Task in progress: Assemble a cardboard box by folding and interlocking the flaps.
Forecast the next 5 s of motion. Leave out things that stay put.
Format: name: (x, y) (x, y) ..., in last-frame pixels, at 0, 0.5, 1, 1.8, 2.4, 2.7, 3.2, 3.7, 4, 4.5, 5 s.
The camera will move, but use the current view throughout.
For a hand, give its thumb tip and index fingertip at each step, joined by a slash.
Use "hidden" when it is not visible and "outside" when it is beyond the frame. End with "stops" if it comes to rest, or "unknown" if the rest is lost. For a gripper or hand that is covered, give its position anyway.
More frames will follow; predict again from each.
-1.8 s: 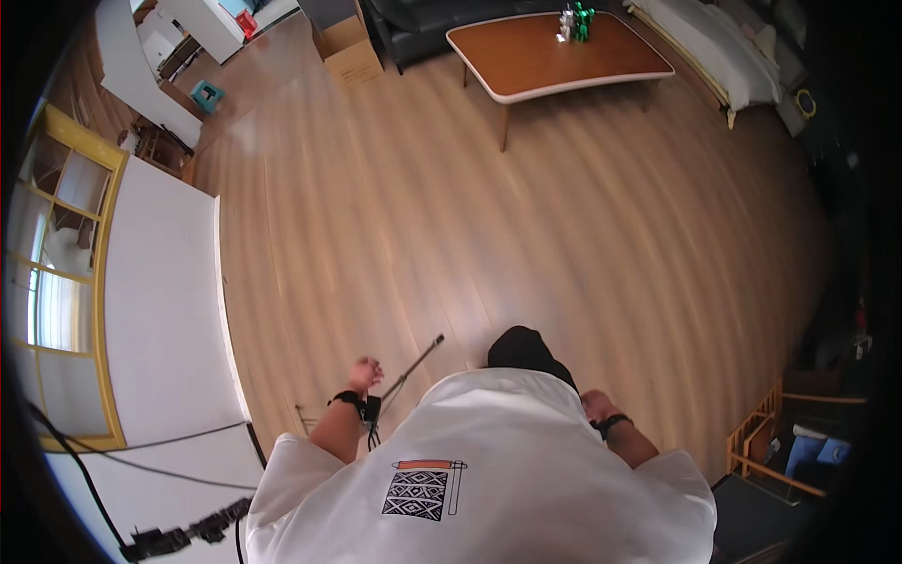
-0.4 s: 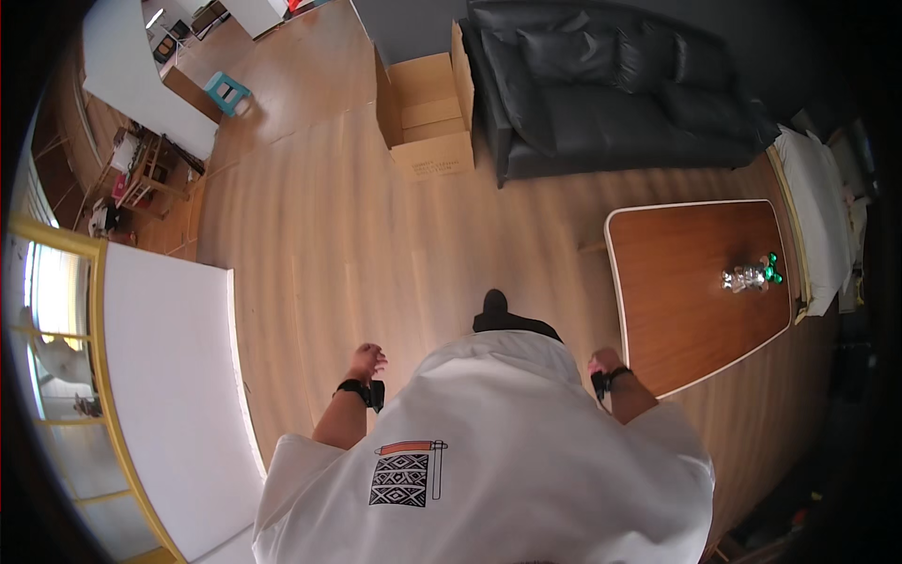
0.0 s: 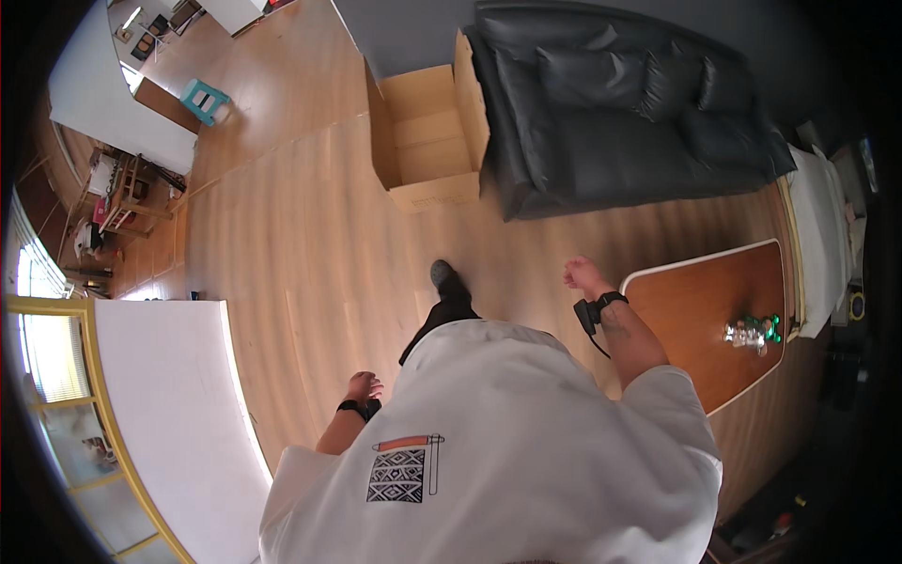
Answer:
brown cardboard box: (428, 130) (428, 130) (428, 130) (377, 164) (415, 257) (442, 319) (463, 447) (487, 550) outside outside (652, 540)
left hand: (372, 374)/(373, 374) (329, 213)/(333, 213) (328, 254)/(330, 255) (273, 304)/(276, 307) (287, 283)/(290, 280) (302, 325)/(305, 320) (342, 415)/(345, 405) (428, 558)/(429, 544) outside outside (673, 556)/(672, 551)
right hand: (566, 268)/(564, 271) (504, 151)/(510, 156) (481, 133)/(494, 132) (397, 137)/(406, 143) (432, 365)/(448, 378) (417, 497)/(422, 507) outside outside outside outside outside

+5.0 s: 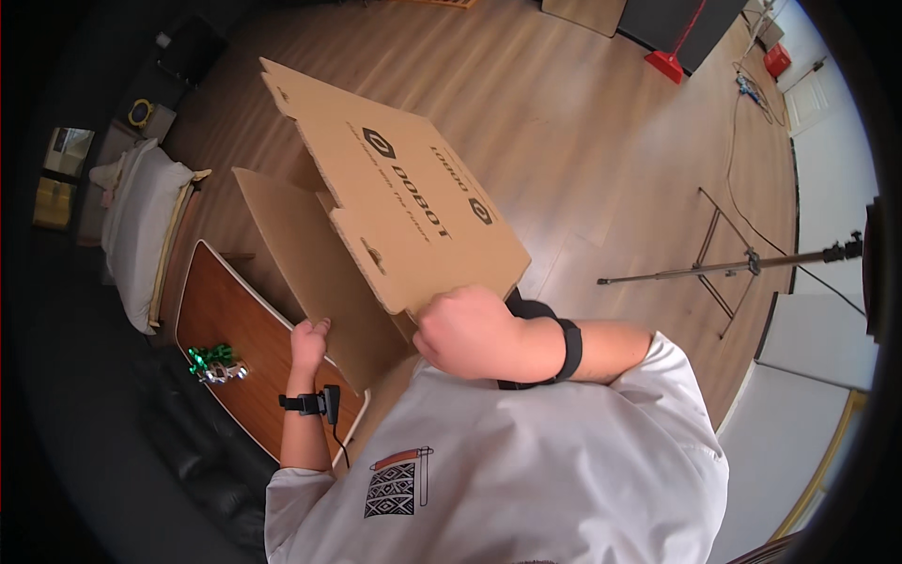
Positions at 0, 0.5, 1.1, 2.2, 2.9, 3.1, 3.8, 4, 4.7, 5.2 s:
brown cardboard box: (388, 233) (297, 82) (273, 11) outside outside outside outside outside outside outside
left hand: (325, 319)/(330, 321) (246, 173)/(252, 177) (238, 61)/(234, 70) outside outside outside outside outside outside (265, 22)/(263, 26)
right hand: (426, 337)/(448, 340) (299, 71)/(313, 71) outside outside outside outside outside outside outside outside

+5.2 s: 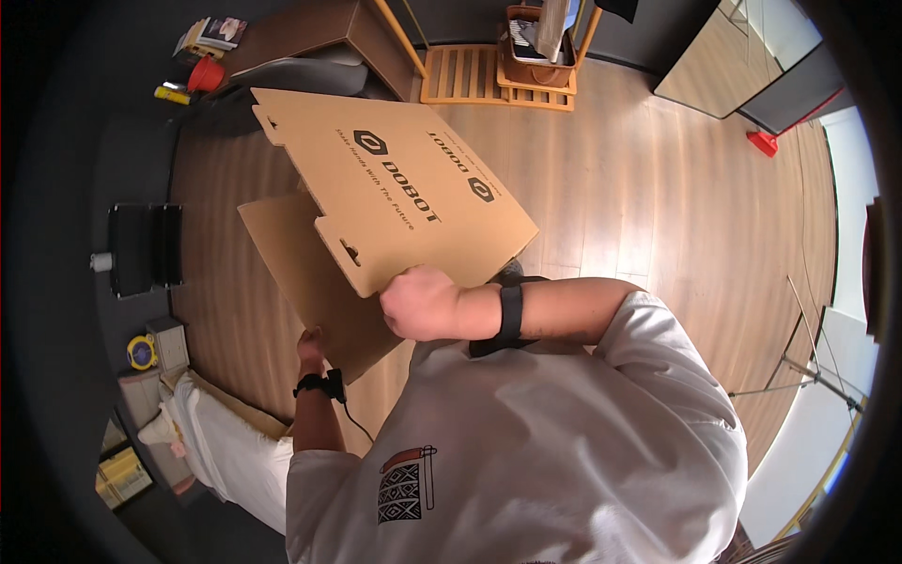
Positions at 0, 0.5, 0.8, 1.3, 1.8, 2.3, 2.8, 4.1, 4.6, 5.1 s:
brown cardboard box: (381, 226) (352, 237) (340, 243) (369, 231) (367, 221) (367, 221) (368, 204) (380, 232) stops
left hand: (319, 326)/(320, 329) (322, 334)/(326, 346) (314, 332)/(320, 337) (376, 301)/(383, 304) (330, 294)/(331, 300) (315, 264)/(324, 283) (321, 262)/(305, 278) (324, 226)/(321, 226) (322, 261)/(318, 252) (323, 252)/(319, 239)
right hand: (395, 316)/(411, 313) (467, 237)/(475, 236) (437, 241)/(445, 238) (445, 213)/(448, 210) (523, 291)/(521, 300) (485, 254)/(484, 260) (467, 223)/(472, 230) (440, 234)/(454, 225) stops

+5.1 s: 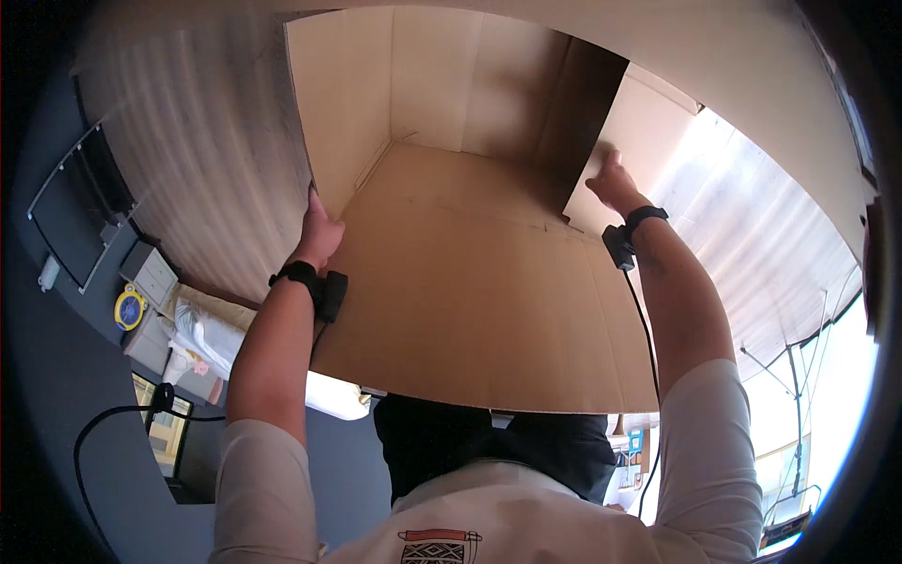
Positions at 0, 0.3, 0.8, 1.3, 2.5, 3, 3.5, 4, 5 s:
brown cardboard box: (476, 176) (478, 174) (482, 180) (485, 190) (513, 170) (541, 97) (534, 93) (512, 136) (509, 160)
left hand: (337, 210)/(318, 177) (333, 198)/(318, 175) (334, 177)/(309, 143) (323, 183)/(307, 157) (451, 230)/(446, 193) (469, 84)/(475, 27) (440, 117)/(463, 72) (386, 130)/(396, 100) (414, 174)/(402, 148)
right hand: (592, 180)/(610, 156) (600, 170)/(609, 151) (589, 173)/(602, 154) (498, 275)/(514, 237) (603, 178)/(606, 160) (738, 166)/(710, 108) unknown

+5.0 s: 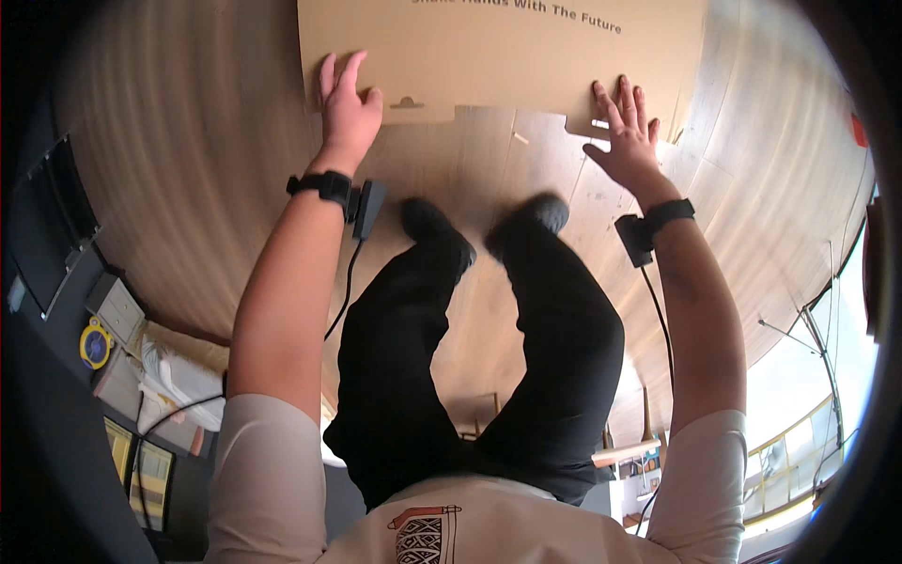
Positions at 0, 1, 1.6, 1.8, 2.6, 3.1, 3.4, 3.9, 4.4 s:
brown cardboard box: (496, 59) (495, 17) (514, 30) (519, 41) (508, 34) (517, 24) stops
left hand: (375, 89)/(360, 53) (356, 80)/(364, 72) (419, 73)/(411, 70) (417, 78)/(405, 89) (416, 93)/(385, 86) (414, 95)/(386, 85) (415, 93)/(386, 83) (413, 97)/(389, 85) (413, 89)/(386, 78)
right hand: (594, 147)/(597, 84) (681, 127)/(681, 94) (664, 112)/(676, 84) (682, 100)/(713, 97) (724, 126)/(743, 147) (594, 102)/(607, 80) (596, 95)/(612, 90) (621, 67)/(608, 68) (609, 72)/(602, 67)

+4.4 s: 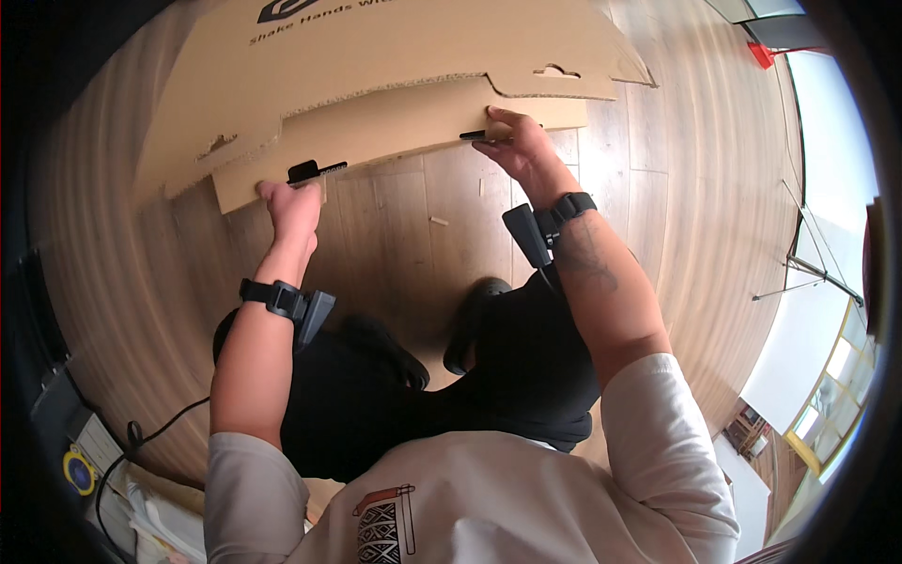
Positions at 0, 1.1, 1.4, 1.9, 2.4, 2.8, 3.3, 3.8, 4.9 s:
left hand: (312, 186)/(287, 180) (306, 178)/(295, 187) (321, 167)/(308, 146) (342, 166)/(335, 125) (343, 163)/(337, 120) (341, 164)/(340, 117) (341, 164)/(341, 122) (292, 161)/(303, 125) (251, 154)/(238, 132)
right hand: (493, 106)/(488, 108) (525, 124)/(526, 122) (506, 134)/(499, 101) (507, 95)/(508, 89) (505, 154)/(505, 124) (500, 171)/(496, 163) (478, 183)/(479, 162) (578, 97)/(548, 73) (532, 101)/(522, 91)

